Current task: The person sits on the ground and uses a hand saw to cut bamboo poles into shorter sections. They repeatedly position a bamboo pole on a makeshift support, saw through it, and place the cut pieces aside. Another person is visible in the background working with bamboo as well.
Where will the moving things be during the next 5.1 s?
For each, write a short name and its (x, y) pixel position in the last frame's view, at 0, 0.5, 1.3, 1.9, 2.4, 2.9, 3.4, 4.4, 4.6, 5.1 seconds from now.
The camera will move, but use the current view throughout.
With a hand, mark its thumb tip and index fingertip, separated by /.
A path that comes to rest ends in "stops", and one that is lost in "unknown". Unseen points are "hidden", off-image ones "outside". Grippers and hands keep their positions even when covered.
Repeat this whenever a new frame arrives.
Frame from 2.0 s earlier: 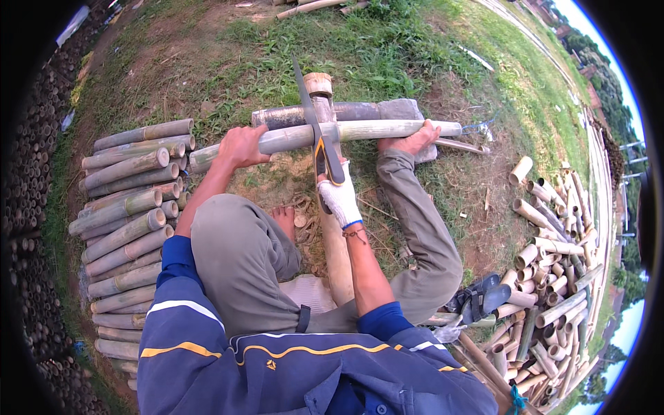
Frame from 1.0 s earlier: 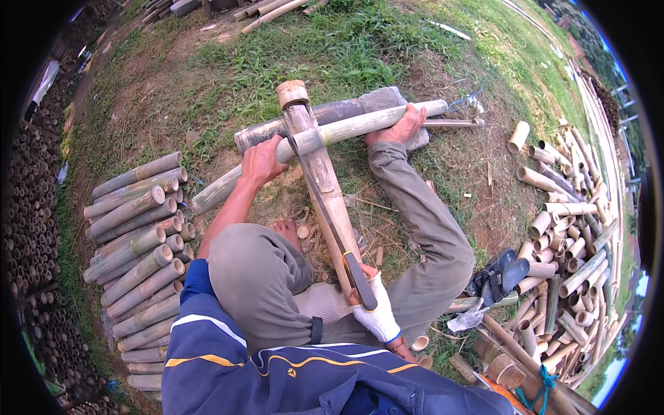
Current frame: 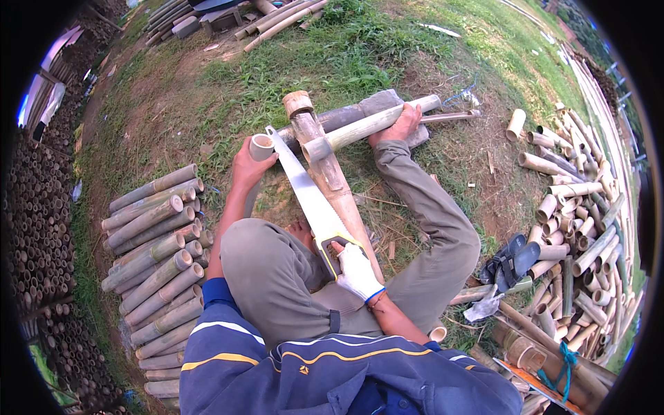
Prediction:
hand saw with yellow and black handle: (314, 205) (311, 203) (278, 172) stops
pale bamboo section: (255, 176) (270, 189) (401, 185) hidden hidden hidden hidden hidden hidden hidden
greenish bamboo section: (371, 124) (371, 124) (371, 124) (382, 118) (374, 121) (206, 182) (146, 300) (146, 276) stops
left hand: (275, 155)/(259, 139) (269, 144)/(263, 139) (268, 133)/(267, 135) (325, 158)/(318, 129) (327, 167)/(311, 154) (238, 249)/(227, 248) (178, 290)/(189, 291) (170, 259)/(159, 271) (188, 268)/(168, 275) (183, 248)/(162, 253)
right hand: (334, 267)/(333, 242) (321, 268)/(325, 249) (428, 217)/(413, 214) (464, 258)/(481, 253) (461, 259)/(474, 256) (475, 252)/(483, 250) (477, 243)/(484, 241) (482, 243)/(489, 241) (480, 246)/(486, 244) (474, 253)/(482, 249)

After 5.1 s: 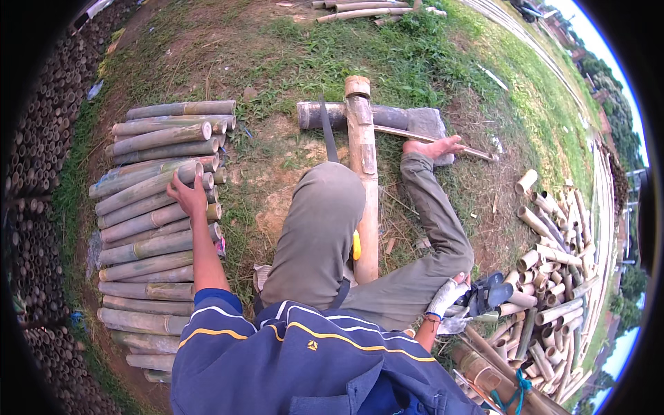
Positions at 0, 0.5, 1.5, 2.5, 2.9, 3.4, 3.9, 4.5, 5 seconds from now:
hand saw with yellow and black handle: (330, 143) (330, 143) (330, 143) (332, 157) (332, 70) (434, 49) (470, 118) (504, 226) (477, 278)
thin bamboo stick: (427, 139) (427, 139) (432, 137) (497, 259) (502, 244) stops
left hand: (198, 174)/(173, 172) (245, 188)/(232, 176) (321, 183)/(314, 184) (329, 177)/(326, 181) (319, 89)/(316, 94) (425, 36)/(418, 43) (409, 77)/(403, 83) (407, 104)/(405, 97) (414, 122)/(415, 113)
right hand: (462, 273)/(468, 273) (464, 274)/(478, 274) (407, 132)/(396, 136) (481, 261)/(486, 266) (485, 228)/(491, 220) (431, 141)/(426, 118) (456, 134)/(456, 127) (489, 228)/(489, 227) (448, 289)/(452, 296)

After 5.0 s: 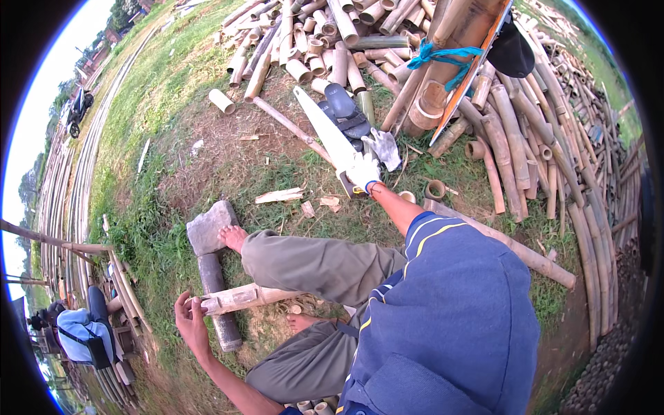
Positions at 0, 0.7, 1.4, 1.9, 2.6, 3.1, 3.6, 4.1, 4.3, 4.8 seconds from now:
left hand: (198, 292)/(191, 286) (222, 299)/(212, 289) (232, 306)/(221, 295) (246, 313)/(233, 299) (249, 315)/(234, 299) (253, 311)/(239, 296) (252, 311)/(238, 295) (256, 309)/(240, 293) (256, 307)/(240, 290) (253, 288)/(241, 275)
right hand: (355, 164)/(362, 153) (336, 202)/(328, 193) (314, 179)/(306, 165) (299, 185)/(286, 168) (287, 228)/(269, 218) (278, 221)/(259, 213) (279, 220)/(258, 211) (279, 220)/(258, 212) (282, 215)/(260, 207) (280, 200)/(266, 183)

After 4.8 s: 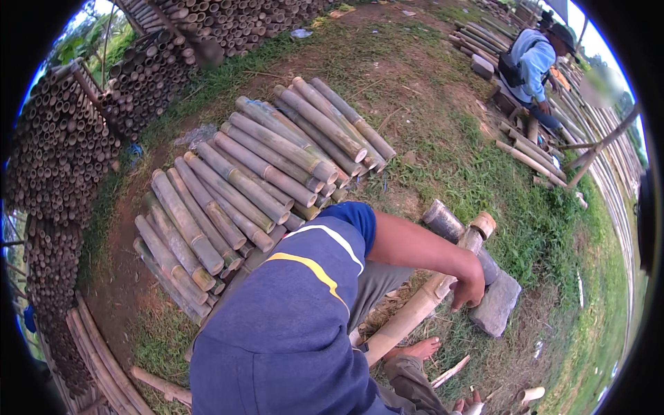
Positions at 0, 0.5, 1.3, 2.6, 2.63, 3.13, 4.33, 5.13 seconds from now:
left hand: (449, 311)/(463, 304) (465, 301)/(472, 289) (459, 298)/(468, 288) (452, 300)/(468, 292) (451, 300)/(467, 292) (447, 299)/(465, 292) (446, 293)/(466, 287) (398, 275)/(408, 261)
right hand: (457, 401)/(473, 398) (466, 391)/(480, 385) unknown

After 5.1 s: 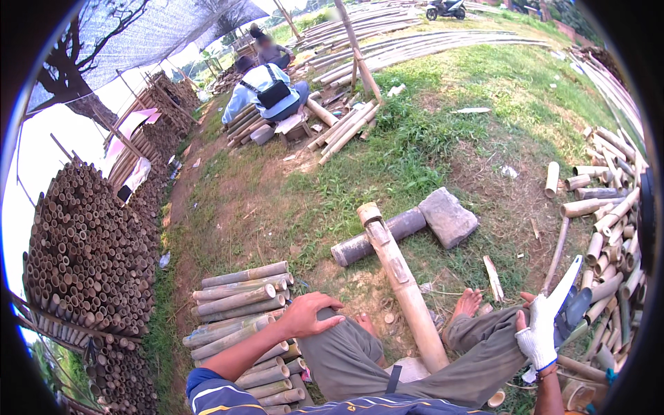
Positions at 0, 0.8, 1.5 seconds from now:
left hand: (341, 320)/(339, 306) (334, 318)/(328, 311) (328, 334)/(335, 322)
right hand: (521, 316)/(526, 297) (505, 314)/(511, 295) (506, 321)/(497, 301)

